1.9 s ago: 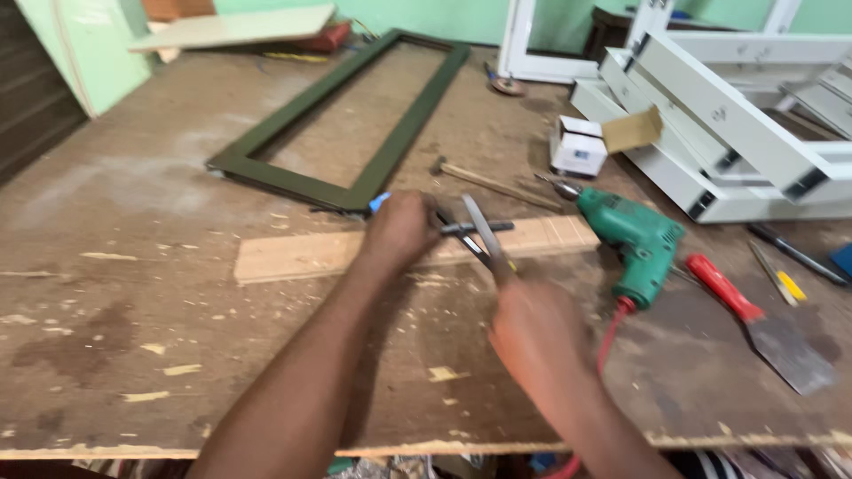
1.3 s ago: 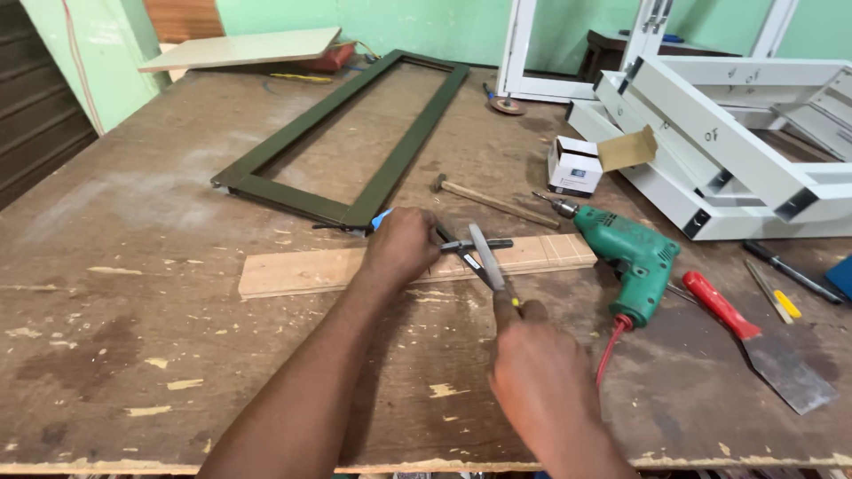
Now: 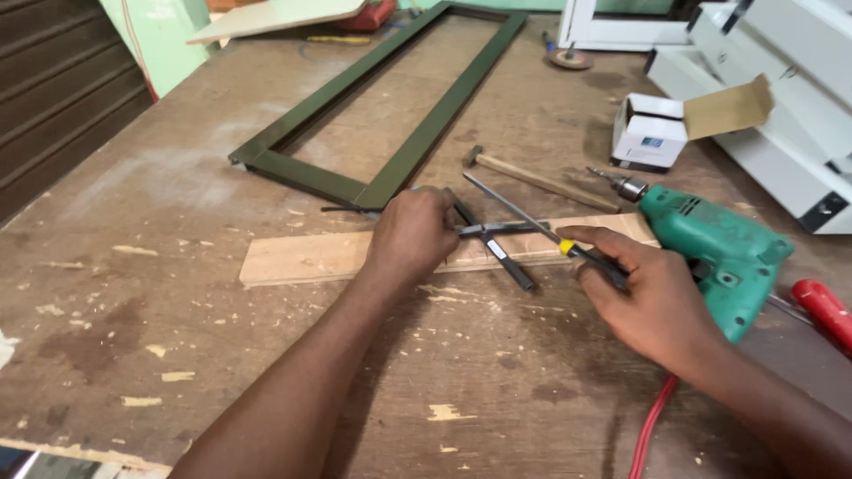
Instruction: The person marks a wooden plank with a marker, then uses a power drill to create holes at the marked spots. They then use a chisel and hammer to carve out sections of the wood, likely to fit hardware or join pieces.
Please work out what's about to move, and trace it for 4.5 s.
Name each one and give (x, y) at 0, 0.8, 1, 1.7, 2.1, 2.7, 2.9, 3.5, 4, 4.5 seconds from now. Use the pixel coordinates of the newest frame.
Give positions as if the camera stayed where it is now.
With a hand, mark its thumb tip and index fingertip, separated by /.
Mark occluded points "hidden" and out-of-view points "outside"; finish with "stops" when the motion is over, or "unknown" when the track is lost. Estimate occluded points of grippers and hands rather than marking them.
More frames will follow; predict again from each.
metal file with black and yellow handle: (550, 237) (550, 249) (552, 244) (544, 256) (534, 260) (545, 249) (546, 249) (550, 245) (531, 254) (527, 259)
right hand: (580, 267)/(569, 231) (577, 294)/(561, 258) (578, 296)/(559, 262) (576, 302)/(556, 264) (574, 300)/(549, 260) (573, 300)/(555, 267) (575, 301)/(557, 266) (579, 292)/(565, 254) (564, 308)/(544, 261) (558, 310)/(541, 267)

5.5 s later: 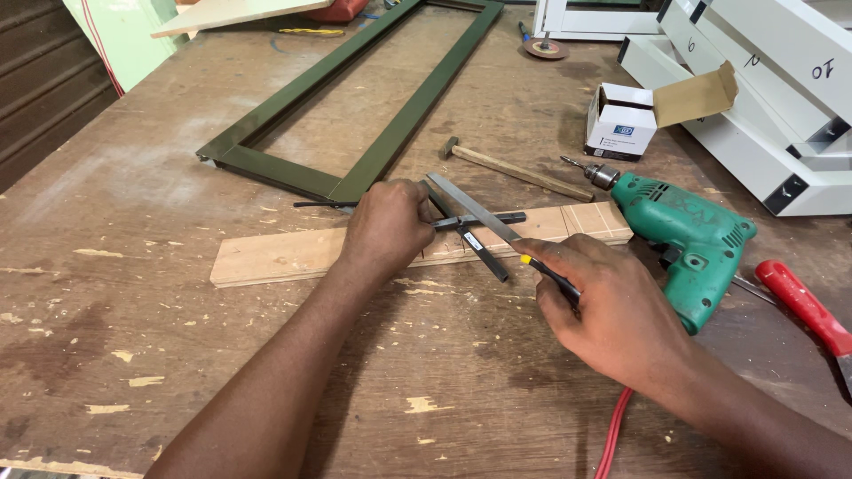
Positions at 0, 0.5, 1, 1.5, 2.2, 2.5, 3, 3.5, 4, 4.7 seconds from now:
metal file with black and yellow handle: (511, 238) (506, 247) (524, 245) (528, 243) (516, 244) (522, 243) (523, 243) (511, 245) (503, 253) (518, 246)

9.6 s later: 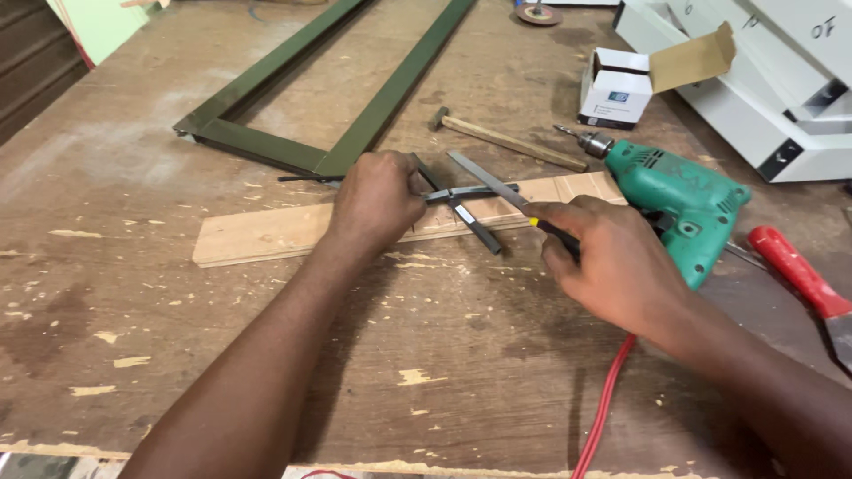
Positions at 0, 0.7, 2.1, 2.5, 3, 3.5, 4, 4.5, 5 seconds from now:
metal file with black and yellow handle: (522, 205) (512, 220) (431, 256) (415, 261) (434, 249) (428, 288) (426, 258) (433, 259) (444, 279)
black metal window stay hinge with crossed arms: (449, 194) (449, 196) (421, 207) stops
left hand: (409, 192)/(413, 189) (408, 200)/(411, 194) (385, 212)/(385, 197) (388, 217)/(385, 201) (381, 212)/(385, 201) (380, 214)/(386, 200) (385, 209)/(395, 197) (382, 209)/(394, 200) (383, 208)/(387, 205)
right hand: (550, 253)/(529, 214) (542, 262)/(529, 222) (447, 318)/(440, 271) (427, 309)/(421, 263) (446, 319)/(442, 269) (432, 361)/(427, 285) (434, 337)/(434, 270) (442, 331)/(439, 268) (450, 329)/(450, 269)

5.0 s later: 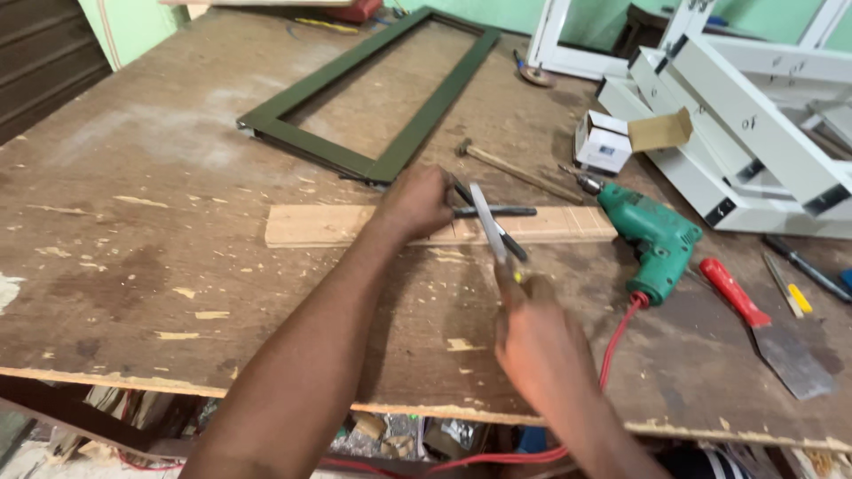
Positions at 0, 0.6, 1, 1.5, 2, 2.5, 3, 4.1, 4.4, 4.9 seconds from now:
metal file with black and yellow handle: (502, 259) (501, 238) (504, 224) (509, 241) (503, 237) (506, 248) (566, 166) (530, 173) stops
black metal window stay hinge with crossed arms: (477, 212) (480, 212) (481, 211) (482, 211) (482, 212) (476, 208) (481, 211) (497, 212) stops
right hand: (505, 296)/(506, 253) (508, 299)/(508, 255) (514, 282)/(517, 242) (527, 279)/(522, 241) (520, 267)/(507, 233) (527, 276)/(512, 243) (580, 198)/(582, 175) (558, 193)/(557, 176) (559, 197)/(563, 180) (539, 194)/(537, 178)

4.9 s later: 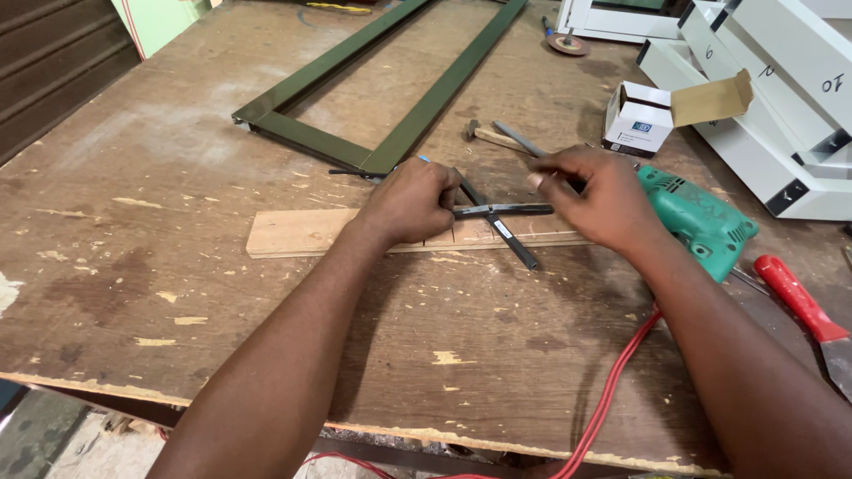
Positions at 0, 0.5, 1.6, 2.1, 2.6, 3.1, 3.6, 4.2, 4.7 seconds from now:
green power drill with red cord: (694, 216) (694, 216) (694, 216) (694, 216) (691, 225) (706, 208) outside (796, 115) (687, 111)
black metal window stay hinge with crossed arms: (489, 210) (487, 211) (488, 210) (486, 212) (480, 214) (476, 215) (478, 228) stops
left hand: (436, 210)/(440, 208) (436, 213)/(439, 212) (436, 211)/(439, 211) (434, 213)/(436, 211) (433, 212)/(436, 209) (430, 214)/(436, 205) (431, 225)/(433, 216) (434, 232)/(432, 218) (437, 235)/(432, 218)
right hand: (536, 187)/(536, 167) (513, 218)/(513, 202) (522, 217)/(525, 203) (654, 141)/(666, 137) (681, 247)/(725, 283) (725, 222)/(726, 215) outside (753, 168)/(789, 95) (635, 157)/(666, 104)

